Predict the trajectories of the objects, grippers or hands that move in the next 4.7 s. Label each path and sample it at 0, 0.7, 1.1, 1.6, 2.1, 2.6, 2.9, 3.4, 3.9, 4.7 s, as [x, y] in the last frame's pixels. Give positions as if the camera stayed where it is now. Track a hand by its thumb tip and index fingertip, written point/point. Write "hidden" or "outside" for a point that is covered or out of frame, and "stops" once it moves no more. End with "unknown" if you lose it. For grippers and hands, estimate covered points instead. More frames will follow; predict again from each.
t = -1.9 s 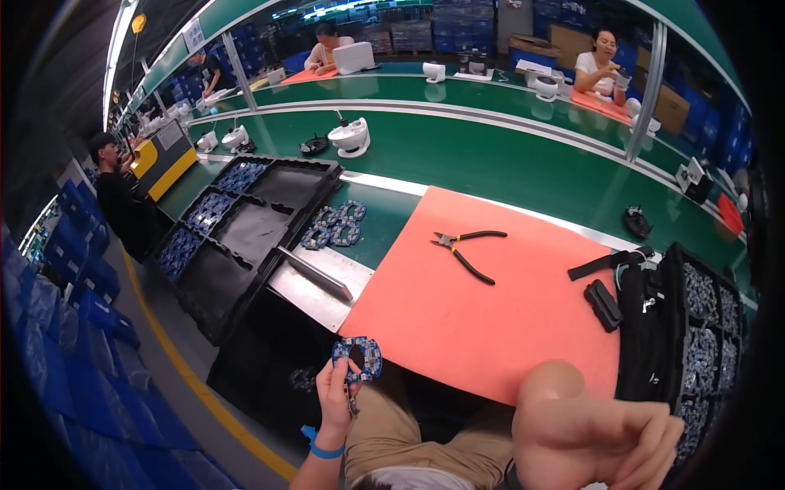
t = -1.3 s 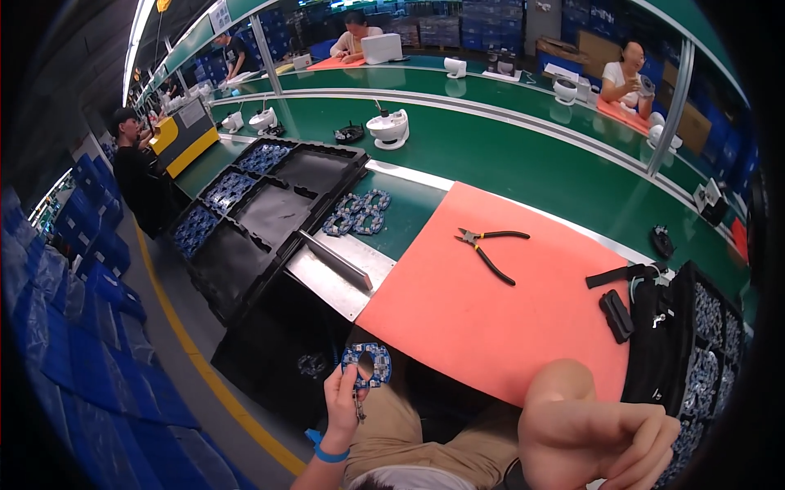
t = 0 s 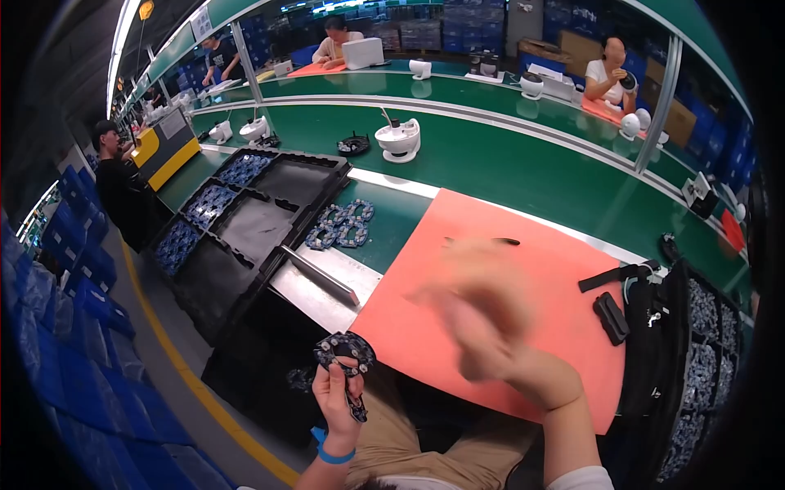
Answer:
blue ring-shaped circuit board: [345, 353] [350, 349] [339, 342] [327, 336] [241, 300] [295, 400] [288, 388] [271, 356] [212, 301] [335, 327]
curved blue circuit board piece: hidden hidden hidden hidden [347, 400] [341, 401] [340, 402] [270, 349] [223, 276] [223, 277]
left hand: [332, 362]/[355, 365] [354, 361]/[367, 355] [340, 347]/[354, 345] [346, 343]/[345, 341] [252, 299]/[259, 299] [298, 398]/[302, 398] [341, 406]/[341, 409] [273, 368]/[278, 360] [217, 274]/[212, 277] [310, 298]/[330, 300]
right hand: [454, 305]/[442, 296] [340, 310]/[367, 349] [337, 308]/[354, 331] [343, 308]/[355, 323] [351, 315]/[365, 319] [354, 322]/[365, 325] [361, 328]/[371, 330] [365, 337]/[374, 337] [362, 336]/[376, 335] [351, 336]/[349, 339]

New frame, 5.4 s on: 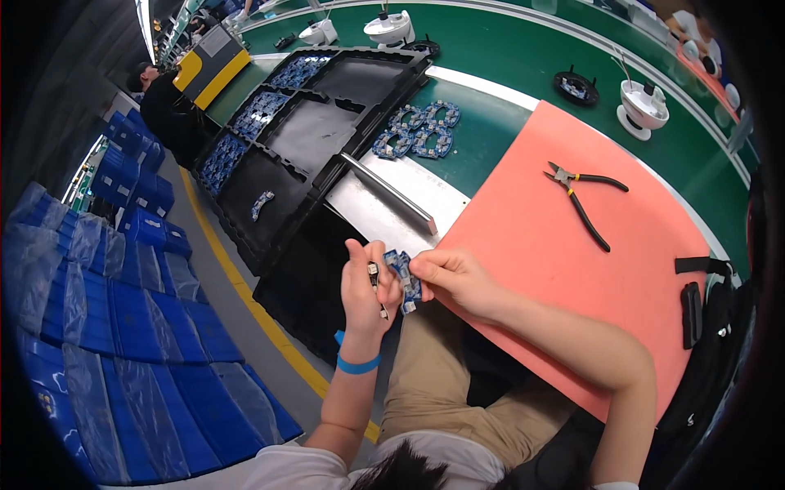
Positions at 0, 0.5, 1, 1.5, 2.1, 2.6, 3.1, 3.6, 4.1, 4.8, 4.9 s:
blue ring-shaped circuit board: [402, 279] [305, 222] [278, 186] stops
blue figure-eight circuit board panel: [399, 131] [399, 131] [399, 131] [399, 131] [404, 125] [405, 160] [449, 239] [414, 261] [298, 243] [333, 290] [359, 327]
curved blue circuit board piece: hidden hidden hidden hidden hidden hidden hidden hidden [447, 229] [414, 286] [415, 300]
left hand: [344, 242]/[378, 276] [301, 211]/[300, 226] [253, 162]/[251, 171] [232, 174]/[231, 177] [410, 145]/[384, 130] [421, 181]/[400, 117] [427, 233]/[425, 225] [399, 238]/[419, 243] [284, 207]/[301, 216] [348, 242]/[360, 243] [392, 291]/[393, 289]
right hand: [412, 262]/[402, 283] [409, 258]/[407, 267] [408, 266]/[407, 279] [402, 308]/[412, 305] [401, 315]/[412, 307] [456, 211]/[477, 189] [462, 173]/[449, 216] [427, 221]/[431, 238] [453, 217]/[448, 244] [418, 273]/[428, 287] [414, 287]/[424, 296]

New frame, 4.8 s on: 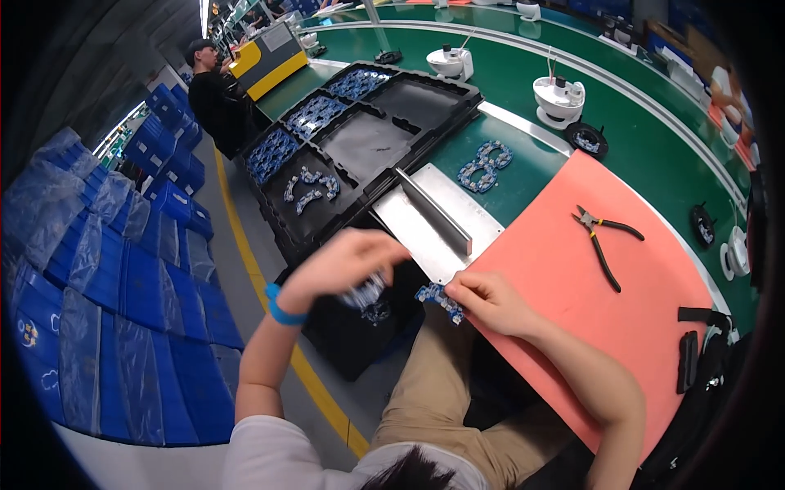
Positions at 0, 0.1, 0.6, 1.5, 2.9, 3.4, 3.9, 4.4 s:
blue figure-eight circuit board panel: [364, 292] [384, 330] [288, 228] [442, 272] [289, 173] [305, 166] stops
curved blue circuit board piece: [440, 300] [440, 313] [305, 198] [313, 211] stops
left hand: [388, 249]/[398, 253] [422, 300]/[422, 299] [297, 204]/[300, 214] [453, 288]/[435, 243] [294, 153]/[293, 163] [298, 156]/[300, 162] [298, 166]/[298, 168] [270, 167]/[275, 171]
right hand: [449, 287]/[455, 302] [443, 299]/[449, 310] [438, 298]/[441, 306] [453, 265]/[446, 268] [447, 280]/[443, 290] [449, 281]/[444, 292] [447, 287]/[446, 297] [444, 290]/[446, 299]

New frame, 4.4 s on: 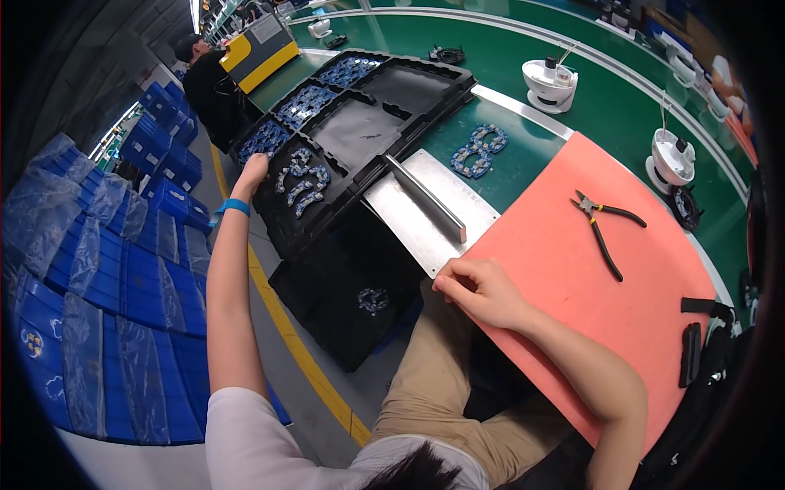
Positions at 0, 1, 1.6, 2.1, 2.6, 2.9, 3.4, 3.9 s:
blue figure-eight circuit board panel: [480, 151] [477, 148] [497, 191] [463, 265] [446, 283] stops
left hand: [266, 159]/[272, 163] [480, 171]/[453, 143] [461, 221]/[474, 161] [422, 286]/[448, 231] [450, 279]/[430, 277] [439, 268]/[428, 280] [437, 268]/[430, 275] [440, 271]/[429, 274]
right hand: [440, 280]/[442, 290] [429, 313]/[439, 306] [515, 190]/[517, 194] [460, 226]/[454, 243] [443, 247]/[444, 266] [443, 252]/[444, 272] [441, 255]/[448, 272] [440, 262]/[453, 274]

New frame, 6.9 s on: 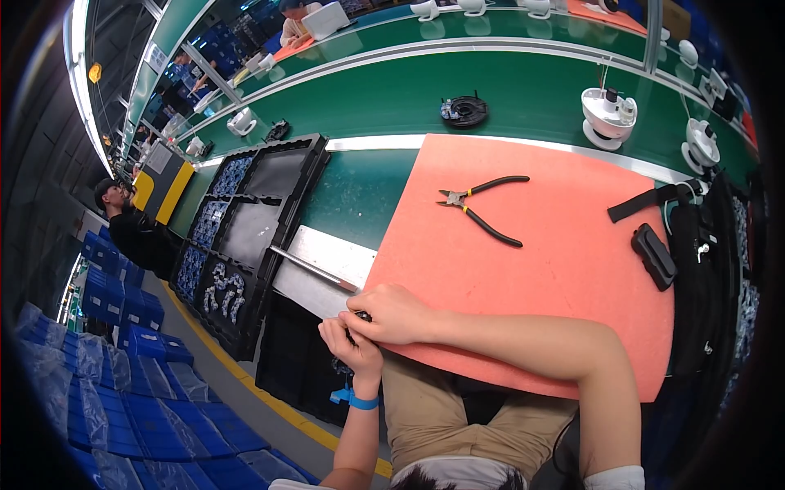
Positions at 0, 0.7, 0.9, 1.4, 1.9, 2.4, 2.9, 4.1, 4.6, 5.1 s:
blue figure-eight circuit board panel: [356, 330] [347, 344] [348, 323] [364, 329] [210, 295] [238, 289] [233, 294] [206, 322] [215, 301] [221, 295]
curved blue circuit board piece: hidden hidden hidden hidden [362, 297] [356, 317] [352, 320] [209, 295] hidden hidden
left hand: [353, 320]/[352, 327] [318, 343]/[331, 341] [330, 324]/[346, 313] [369, 341]/[365, 335] [212, 275]/[210, 277] [245, 267]/[242, 268] [237, 269]/[234, 268] [205, 297]/[209, 300] [214, 281]/[218, 283] [218, 270]/[224, 275]
right hand: [345, 315]/[370, 318] [326, 304]/[344, 329] [333, 285]/[338, 315] [355, 285]/[381, 316] [363, 279]/[372, 306] [354, 297]/[366, 327] [351, 301]/[365, 329] [347, 343]/[355, 349] [350, 345]/[362, 352] [350, 346]/[364, 352]

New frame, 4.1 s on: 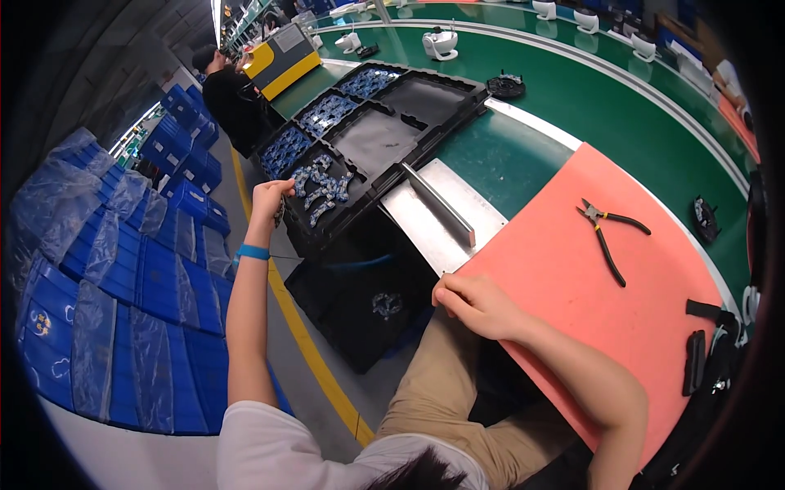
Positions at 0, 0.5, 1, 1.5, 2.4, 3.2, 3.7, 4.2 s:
blue figure-eight circuit board panel: [281, 206] [299, 190] [307, 186] [314, 183] [403, 226] [282, 188] [302, 178] [296, 191]
left hand: [293, 181]/[295, 185] [308, 170]/[310, 174] [317, 162]/[320, 169] [324, 158]/[326, 162] [420, 240]/[408, 206] [283, 195]/[286, 175] [299, 185]/[294, 172] [294, 192]/[293, 185]
right hand: [441, 293]/[442, 302] [442, 296]/[445, 308] [440, 297]/[445, 309] [441, 297]/[446, 308] [464, 258]/[456, 253] [470, 254]/[459, 268] [468, 259]/[459, 275] [465, 263]/[458, 281]

